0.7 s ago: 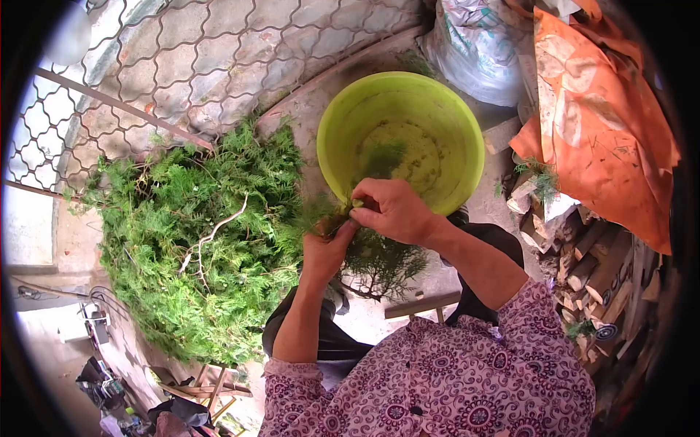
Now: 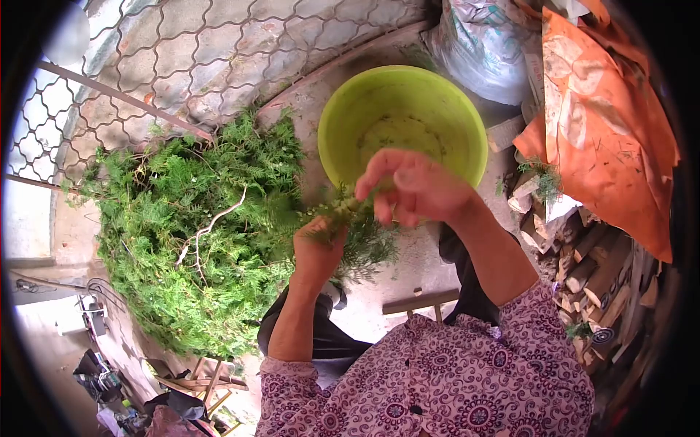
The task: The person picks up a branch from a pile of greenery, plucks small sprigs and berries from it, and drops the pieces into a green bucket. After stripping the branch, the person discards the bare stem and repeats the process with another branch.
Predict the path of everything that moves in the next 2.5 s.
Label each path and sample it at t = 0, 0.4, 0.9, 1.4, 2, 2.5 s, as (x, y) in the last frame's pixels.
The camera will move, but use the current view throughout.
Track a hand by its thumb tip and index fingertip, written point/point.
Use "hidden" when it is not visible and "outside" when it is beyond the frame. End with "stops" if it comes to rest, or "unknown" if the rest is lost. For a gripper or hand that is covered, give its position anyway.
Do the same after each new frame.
left hand: (343, 227)/(342, 212) (353, 241)/(359, 217) (354, 237)/(353, 231) (335, 233)/(337, 215) (341, 242)/(348, 211) (334, 235)/(339, 211)
right hand: (391, 184)/(372, 188) (377, 228)/(370, 216) (364, 234)/(368, 223) (368, 242)/(376, 248) (374, 210)/(376, 207) (377, 264)/(375, 265)

